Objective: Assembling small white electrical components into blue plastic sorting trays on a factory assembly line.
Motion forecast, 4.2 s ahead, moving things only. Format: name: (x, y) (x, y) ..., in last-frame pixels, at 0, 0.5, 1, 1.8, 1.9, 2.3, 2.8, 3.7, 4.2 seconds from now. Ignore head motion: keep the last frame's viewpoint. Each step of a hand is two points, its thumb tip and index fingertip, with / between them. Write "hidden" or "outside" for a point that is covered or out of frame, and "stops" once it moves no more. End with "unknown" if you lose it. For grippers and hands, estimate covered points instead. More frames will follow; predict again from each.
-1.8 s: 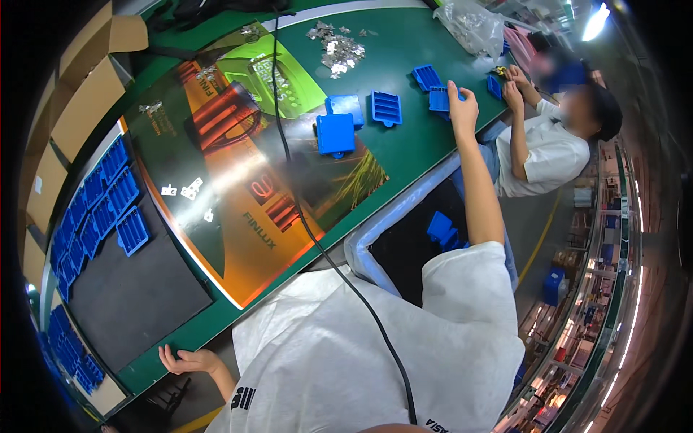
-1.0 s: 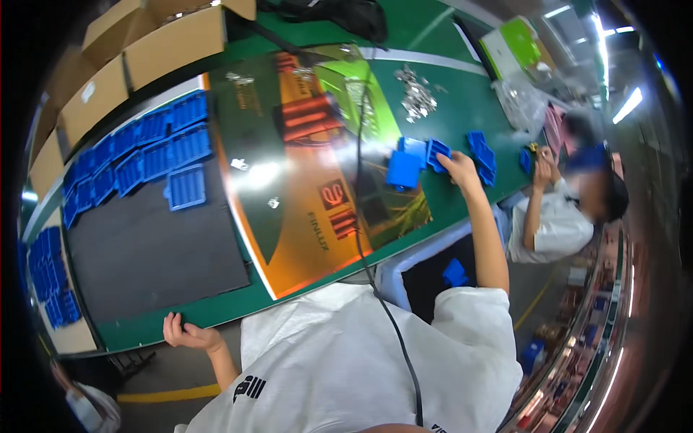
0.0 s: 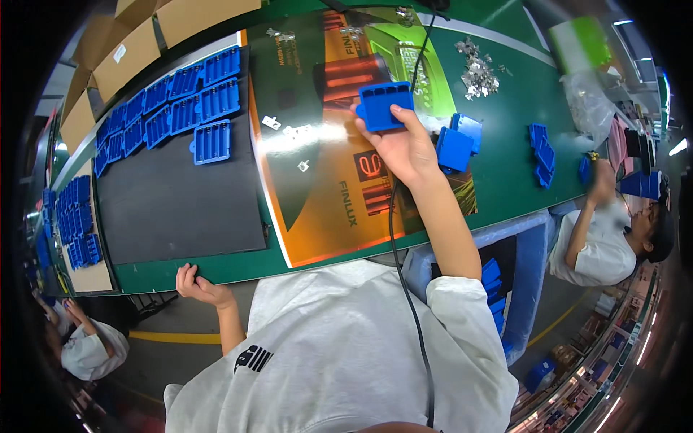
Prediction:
blue plastic slotted tray: (386, 106) (384, 104) (374, 86) (369, 73) (358, 76) (336, 104) (324, 102) (362, 90) (353, 109)
small metal spring contact: hidden hidden hidden hidden hidden hidden hidden (315, 94) (314, 114)
left hand: (199, 275)/(194, 265) (197, 276)/(192, 266) (198, 276)/(193, 265) (198, 275)/(194, 264) (197, 274)/(194, 264) (177, 181)/(180, 172) (410, 18)/(406, 12) (309, 98)/(308, 91) (308, 119)/(311, 113)
right hand: (396, 103)/(375, 93) (419, 100)/(375, 90) (411, 100)/(380, 99) (360, 80)/(391, 65) (359, 81)/(385, 60) (339, 116)/(343, 88) (331, 114)/(338, 100) (381, 90)/(343, 84) (362, 104)/(330, 107)

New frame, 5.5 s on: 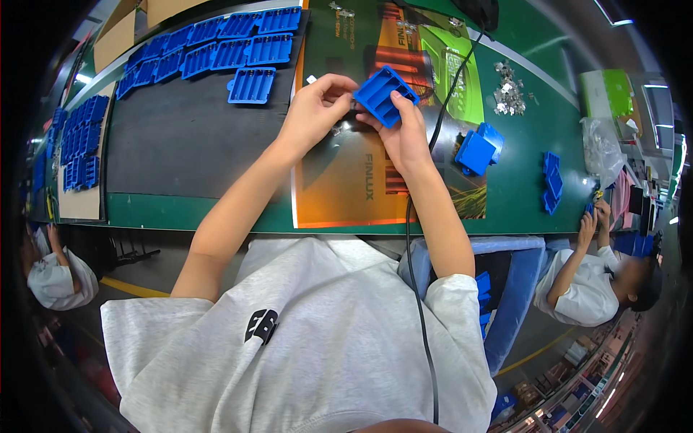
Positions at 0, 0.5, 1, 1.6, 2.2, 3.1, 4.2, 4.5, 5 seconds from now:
blue plastic slotted tray: (386, 96) (385, 97) (355, 118) (354, 120) (362, 125) (364, 135) (398, 89) (384, 95) (366, 104)
small metal spring contact: (354, 99) (351, 100) (368, 99) (368, 104) (373, 106) hidden (417, 79) (403, 83) (382, 90)
small metal spring contact: hidden hidden hidden hidden hidden hidden (340, 13) (362, 57) (367, 83)
left hand: (351, 95)/(354, 88) (348, 98)/(348, 98) (359, 99)/(359, 89) (360, 103)/(359, 96) (365, 109)/(366, 97) (365, 121)/(370, 110) (339, 12)/(335, 10) (360, 55)/(362, 51) (362, 85)/(364, 78)
right hand: (397, 90)/(380, 84) (397, 92)/(380, 84) (366, 116)/(348, 114) (360, 119)/(341, 116) (381, 105)/(358, 112) (378, 113)/(359, 122) (422, 82)/(392, 78) (404, 88)/(379, 90) (378, 97)/(364, 94)

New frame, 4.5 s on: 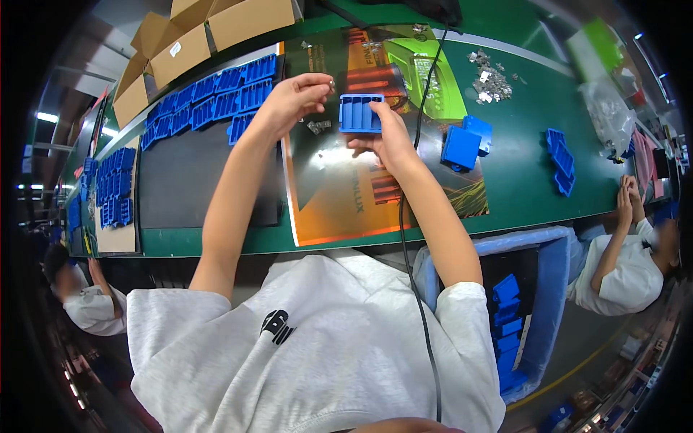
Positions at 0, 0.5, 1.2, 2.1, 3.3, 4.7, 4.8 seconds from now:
blue plastic slotted tray: (361, 114) (343, 125) (344, 126) (356, 126) (413, 108) (349, 130) (351, 129)
small metal spring contact: (375, 99) (356, 109) (354, 111) hidden hidden hidden (351, 112)
small metal spring contact: (331, 84) (337, 106) (341, 106) hidden (345, 207) (319, 142) (328, 128)
left hand: (328, 83)/(331, 79) (333, 109)/(335, 103) (339, 110)/(340, 102) (344, 112)/(345, 106) (326, 220)/(342, 205) (312, 153)/(312, 145) (322, 132)/(322, 123)
right hand: (375, 102)/(356, 111) (352, 116)/(343, 117) (346, 118)/(340, 113) (353, 112)/(358, 112) (426, 77)/(414, 81) (358, 104)/(336, 116) (361, 107)/(340, 117)

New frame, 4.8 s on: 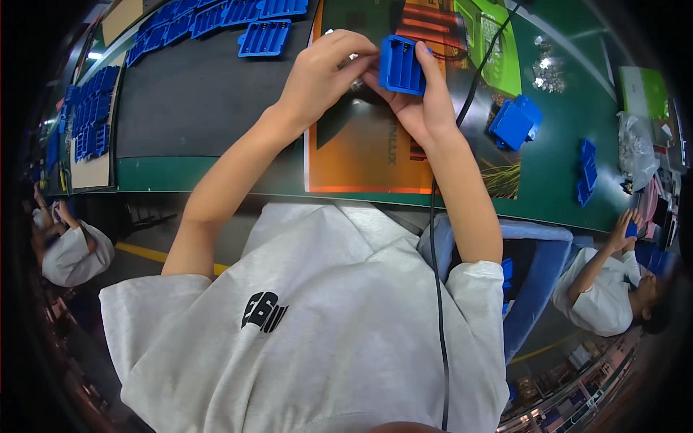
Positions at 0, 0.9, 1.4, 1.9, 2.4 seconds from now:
blue plastic slotted tray: (402, 65) (390, 72) (383, 71) (395, 63) (382, 68)
small metal spring contact: (378, 56) (363, 47) (368, 50) (371, 48) hidden
left hand: (369, 59)/(373, 49) (353, 49)/(355, 41) (360, 51)/(363, 45) (353, 45)/(367, 48) (351, 47)/(366, 53)
right hand: (423, 45)/(390, 48) (404, 50)/(382, 59) (392, 56)/(373, 58) (388, 65)/(403, 47) (378, 78)/(387, 45)

